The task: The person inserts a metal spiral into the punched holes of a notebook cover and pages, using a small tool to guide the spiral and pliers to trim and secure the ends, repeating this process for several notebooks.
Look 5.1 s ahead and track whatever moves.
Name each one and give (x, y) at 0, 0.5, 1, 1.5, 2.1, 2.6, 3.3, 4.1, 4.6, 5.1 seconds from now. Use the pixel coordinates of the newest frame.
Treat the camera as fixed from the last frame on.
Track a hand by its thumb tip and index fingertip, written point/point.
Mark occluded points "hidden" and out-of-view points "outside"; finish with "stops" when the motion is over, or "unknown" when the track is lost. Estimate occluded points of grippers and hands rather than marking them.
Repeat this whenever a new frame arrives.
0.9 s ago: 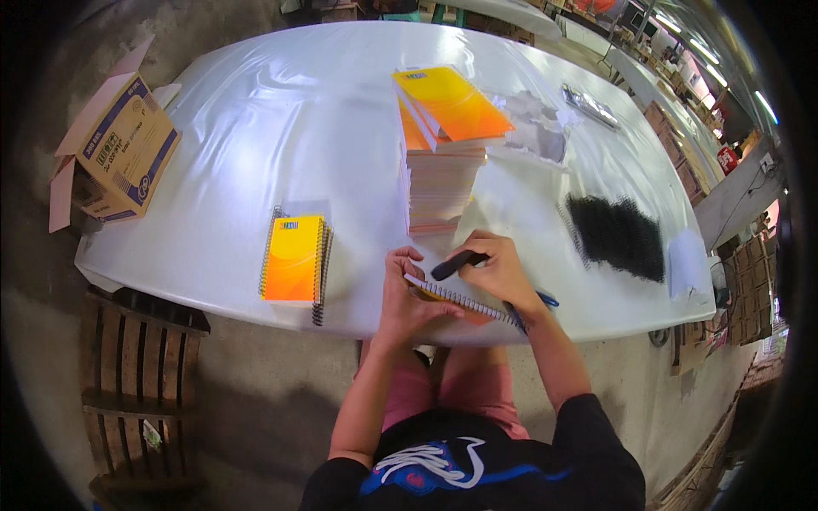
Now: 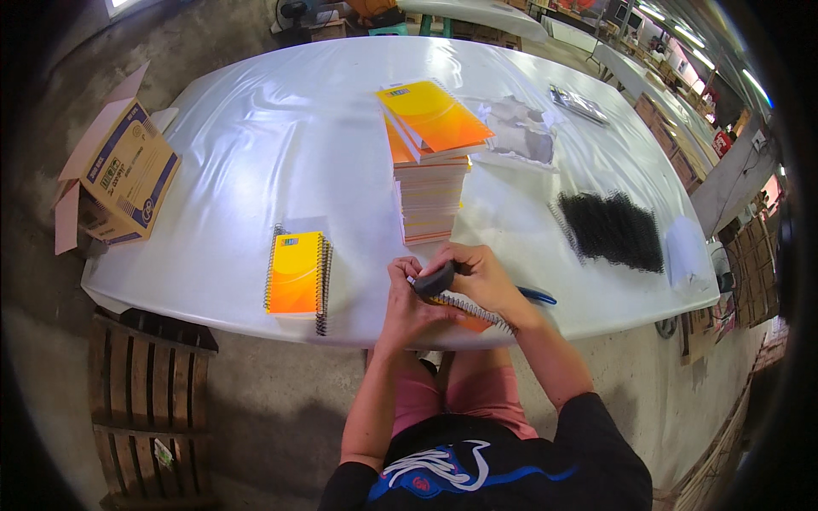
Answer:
yellow-orange spiral-bound notebook: (463, 310) (444, 301) (435, 274) (436, 267) (361, 294) (296, 269) stops
black rubber guiding pad: (435, 278) (523, 238) stops
blue-handled pliers: (528, 296) (528, 296) (474, 317) (466, 334) (518, 294) stops
unbound notebook with yellow-orange cover: (435, 118) (435, 118) (435, 118) (435, 118) (435, 118) (435, 118) (435, 118) (435, 104) (463, 101) (464, 99)
left hand: (464, 314)/(414, 270) (422, 285)/(415, 282) (428, 293)/(422, 273) (429, 301)/(429, 280) (304, 327)/(303, 307) (270, 296)/(261, 286) (242, 313)/(226, 305) (380, 97)/(376, 93) (401, 108)/(380, 89) (398, 80)/(388, 84)
right hand: (438, 283)/(425, 274) (521, 286)/(533, 245) (468, 340)/(468, 307) (459, 354)/(449, 320) (468, 305)/(479, 268) (308, 242)/(297, 214) (400, 144)/(428, 96) (461, 122)/(470, 109) (482, 122)/(493, 108) (480, 126)/(500, 113)

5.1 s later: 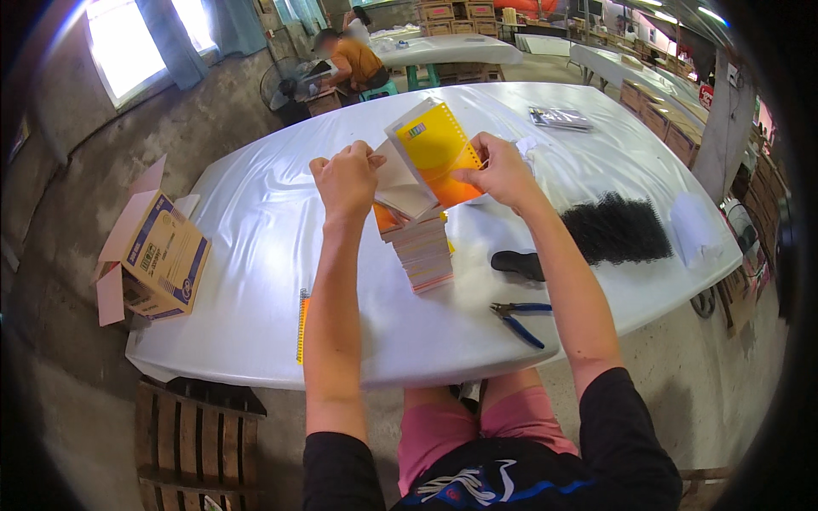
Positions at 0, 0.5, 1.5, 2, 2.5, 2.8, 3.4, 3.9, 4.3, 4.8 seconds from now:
unbound notebook with yellow-orange cover: (433, 157) (431, 147) (453, 195) (513, 213) (469, 336) (470, 332) (441, 345) (442, 342) (445, 338) (450, 340)
black spiral coil: (563, 248) (563, 248) (563, 248) (563, 248) (563, 248) (569, 235) (546, 243) (502, 325) (496, 330) (493, 337)
left hand: (376, 155)/(370, 159) (367, 129)/(361, 146) (382, 181)/(364, 154) (362, 179)/(331, 162) (490, 340)/(460, 317) (497, 333)/(462, 328) (480, 336)/(453, 336) (484, 334)/(456, 332) (487, 339)/(456, 328) (483, 341)/(452, 336)
right hand: (453, 177)/(469, 159) (452, 165)/(455, 145) (481, 208)/(463, 181) (520, 235)/(513, 207) (487, 348)/(475, 313) (564, 245)/(563, 221) (547, 254)/(536, 229) (497, 328)/(489, 320) (494, 333)/(489, 324) (494, 341)/(485, 332)

